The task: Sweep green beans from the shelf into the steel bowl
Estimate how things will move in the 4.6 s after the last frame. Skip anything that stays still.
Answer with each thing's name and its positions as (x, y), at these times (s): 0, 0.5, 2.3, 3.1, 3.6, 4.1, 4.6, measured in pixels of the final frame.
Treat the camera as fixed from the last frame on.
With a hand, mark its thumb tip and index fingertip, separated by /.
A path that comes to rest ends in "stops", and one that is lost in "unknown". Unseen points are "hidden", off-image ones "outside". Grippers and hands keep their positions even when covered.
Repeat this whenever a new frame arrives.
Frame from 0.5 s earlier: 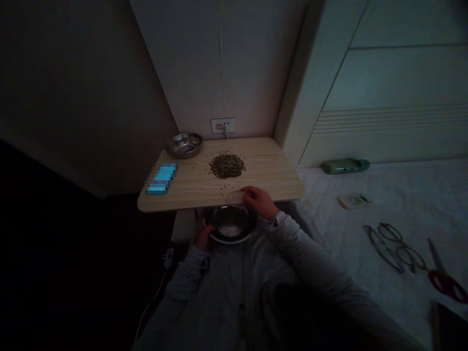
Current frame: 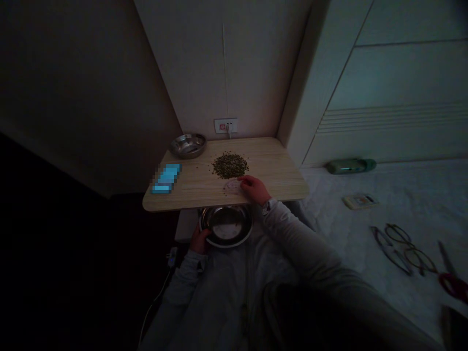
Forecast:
large steel bowl: (226, 224) hidden (226, 224) (213, 223) (216, 220) (222, 219) (240, 228)
translucent plastic scraper: (233, 185) (232, 197) (233, 193) (236, 181) (224, 194) (227, 195) (248, 172)
right hand: (242, 186)/(237, 181) (241, 193)/(234, 190) (242, 191)/(238, 187) (244, 180)/(241, 177) (232, 191)/(229, 188) (233, 190)/(229, 189) (252, 172)/(252, 170)

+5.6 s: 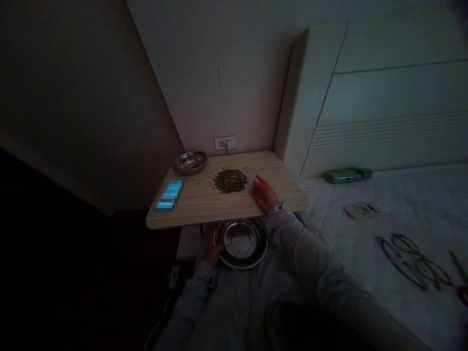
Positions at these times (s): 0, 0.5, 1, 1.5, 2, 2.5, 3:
translucent plastic scraper: (250, 175) (253, 183) (250, 185) (249, 188) (242, 193) (239, 199) (237, 202)
right hand: (256, 183)/(256, 176) (259, 185)/(254, 179) (256, 187)/(251, 181) (255, 189)/(249, 183) (251, 194)/(245, 188) (250, 199)/(243, 193) (248, 203)/(242, 197)

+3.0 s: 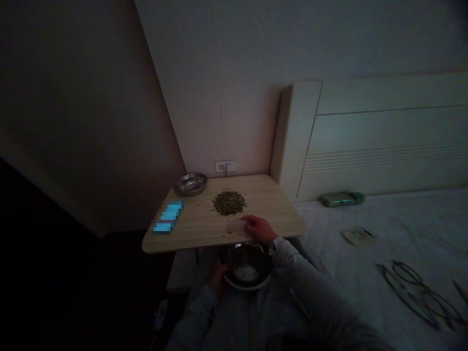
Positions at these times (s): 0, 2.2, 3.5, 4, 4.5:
translucent plastic scraper: (236, 225) (246, 210) stops
left hand: (231, 269)/(231, 258) (224, 272)/(221, 256) stops
right hand: (247, 227)/(241, 220) (252, 210)/(247, 205) stops

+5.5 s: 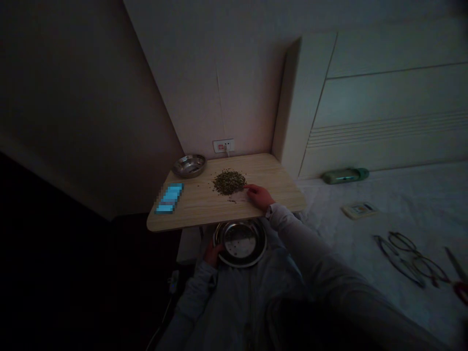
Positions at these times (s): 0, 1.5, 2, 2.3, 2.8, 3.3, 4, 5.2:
translucent plastic scraper: (240, 195) (228, 199) (232, 195) (231, 196) (227, 199) (229, 200) (229, 204) (243, 204)
right hand: (248, 193)/(242, 188) (236, 195)/(229, 191) (239, 192)/(233, 187) (238, 193)/(232, 187) (238, 196)/(231, 191) (238, 197)/(231, 193) (239, 201)/(231, 197) (255, 203)/(248, 199)

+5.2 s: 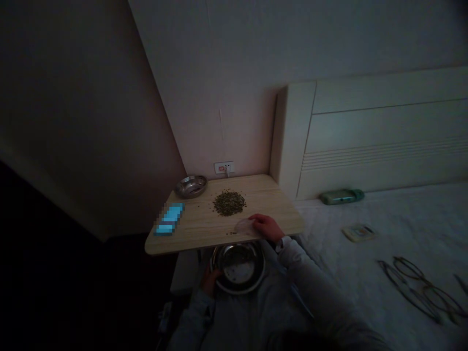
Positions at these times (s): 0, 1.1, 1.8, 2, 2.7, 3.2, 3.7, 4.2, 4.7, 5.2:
translucent plastic scraper: (244, 226) (240, 228) (231, 221) (230, 226) (231, 232) (236, 221) (253, 206) (250, 210) (250, 212) (262, 210)
right hand: (255, 224)/(248, 221) (252, 227)/(246, 222) (241, 220)/(235, 216) (240, 223)/(233, 219) (241, 228)/(234, 225) (246, 219)/(240, 215) (259, 207)/(256, 202) (257, 209)/(252, 206) (257, 211)/(253, 206) (271, 212)/(267, 207)

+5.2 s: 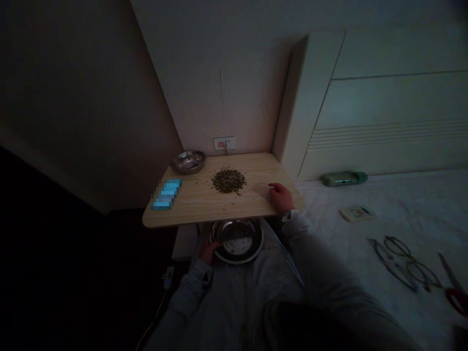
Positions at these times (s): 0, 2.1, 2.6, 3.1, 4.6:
large steel bowl: (236, 240) (228, 240) stops
translucent plastic scraper: (261, 189) (241, 195) (229, 199) (224, 216) (239, 195)
right hand: (271, 191)/(267, 186) (249, 194)/(245, 190) (240, 198)/(236, 195) (234, 211)/(227, 208) (249, 192)/(244, 189)

